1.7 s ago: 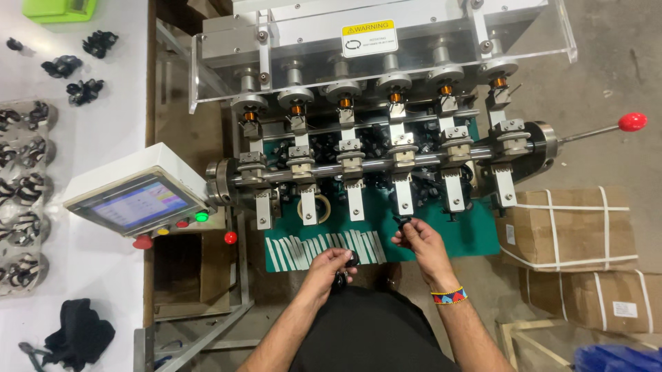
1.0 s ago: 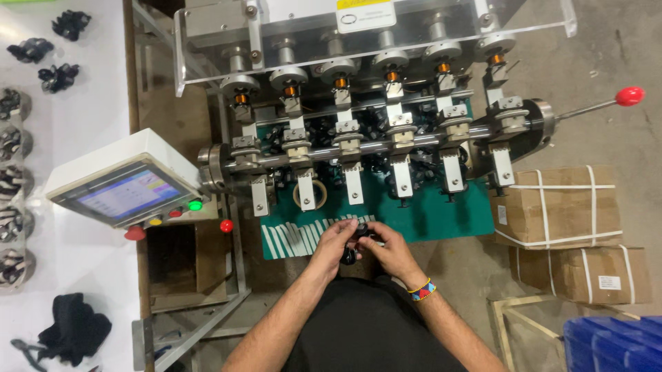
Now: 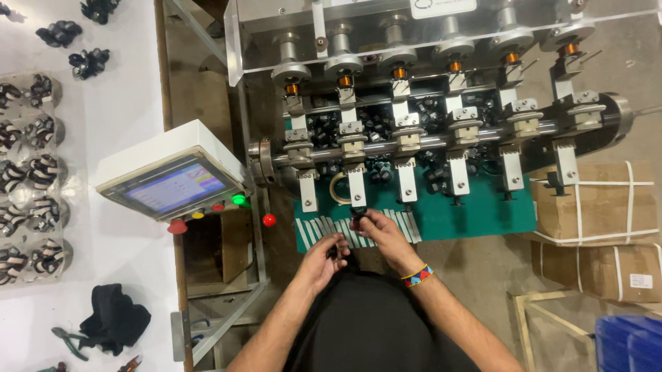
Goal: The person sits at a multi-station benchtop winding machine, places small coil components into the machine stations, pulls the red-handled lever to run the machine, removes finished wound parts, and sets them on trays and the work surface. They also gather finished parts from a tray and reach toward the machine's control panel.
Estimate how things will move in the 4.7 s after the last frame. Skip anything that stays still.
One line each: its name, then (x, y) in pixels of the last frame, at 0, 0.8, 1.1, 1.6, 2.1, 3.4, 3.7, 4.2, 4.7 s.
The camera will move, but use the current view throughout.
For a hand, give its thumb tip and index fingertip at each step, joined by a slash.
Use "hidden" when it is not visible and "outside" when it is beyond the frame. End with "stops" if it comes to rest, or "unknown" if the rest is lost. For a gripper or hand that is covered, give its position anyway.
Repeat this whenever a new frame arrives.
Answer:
masking tape roll: (345, 188) (345, 188) (345, 188) (345, 188) (346, 192) (467, 259) (463, 262) (458, 269) (459, 258)
black plastic bobbin: (333, 251) (315, 223) (313, 222) stops
strip of white tape: hidden hidden hidden hidden hidden hidden hidden (454, 255) (452, 235)
left hand: (334, 234)/(343, 236) (316, 246)/(303, 229) (303, 257)/(295, 246) (323, 229)/(330, 222) (323, 241)/(327, 237) (451, 215)/(449, 203) (445, 235)/(438, 213) (438, 221)/(428, 217) (444, 218)/(439, 213)
right hand: (363, 223)/(354, 220) (332, 225)/(326, 231) (330, 218)/(322, 222) (361, 214)/(358, 196) (355, 191)/(346, 181) (461, 237)/(452, 248) (449, 254)/(451, 255) (454, 267)/(447, 269) (457, 244)/(444, 256)

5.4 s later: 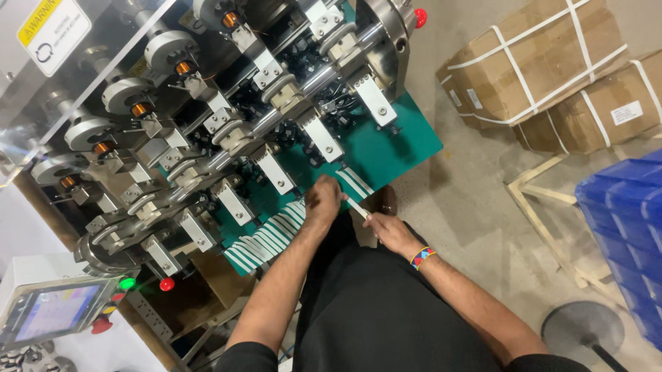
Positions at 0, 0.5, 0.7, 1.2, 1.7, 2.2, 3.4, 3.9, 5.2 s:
masking tape roll: (372, 221) (357, 232) (368, 227) (353, 232) (355, 216) (358, 232) (251, 188) hidden (213, 174)
strip of white tape: (356, 207) (345, 190) stops
strip of white tape: hidden (346, 225) (349, 210) (339, 193) stops
strip of white tape: hidden hidden hidden (344, 223) (335, 196) stops
strip of white tape: hidden hidden hidden hidden hidden (340, 214) hidden (327, 200) (327, 200)
left hand: (351, 193)/(339, 190) (358, 225)/(343, 215) (342, 194)/(332, 195) (349, 222)/(336, 211) (329, 185)/(318, 177) (334, 201)/(324, 201) (307, 287)/(306, 290) (269, 290)/(274, 299) (146, 268)/(173, 255)
right hand: (360, 211)/(356, 223) (338, 236)/(339, 226) (354, 215)/(351, 226) (335, 235)/(339, 229) (337, 217)/(345, 216) (346, 217)/(343, 231) (249, 207)/(245, 203) (344, 222)/(339, 208) unknown

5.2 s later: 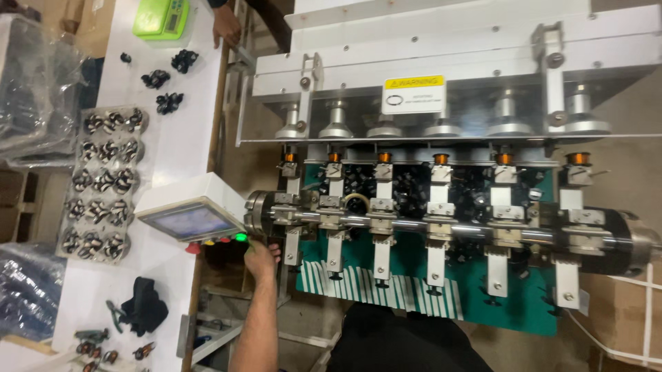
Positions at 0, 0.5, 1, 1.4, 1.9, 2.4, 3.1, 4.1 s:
left hand: (248, 231)/(268, 235) (254, 235)/(275, 241) (239, 236)/(258, 236) (236, 241)/(260, 236) (353, 324)/(347, 324) (353, 324)/(356, 324) (349, 321)/(351, 322) (345, 314)/(344, 317)

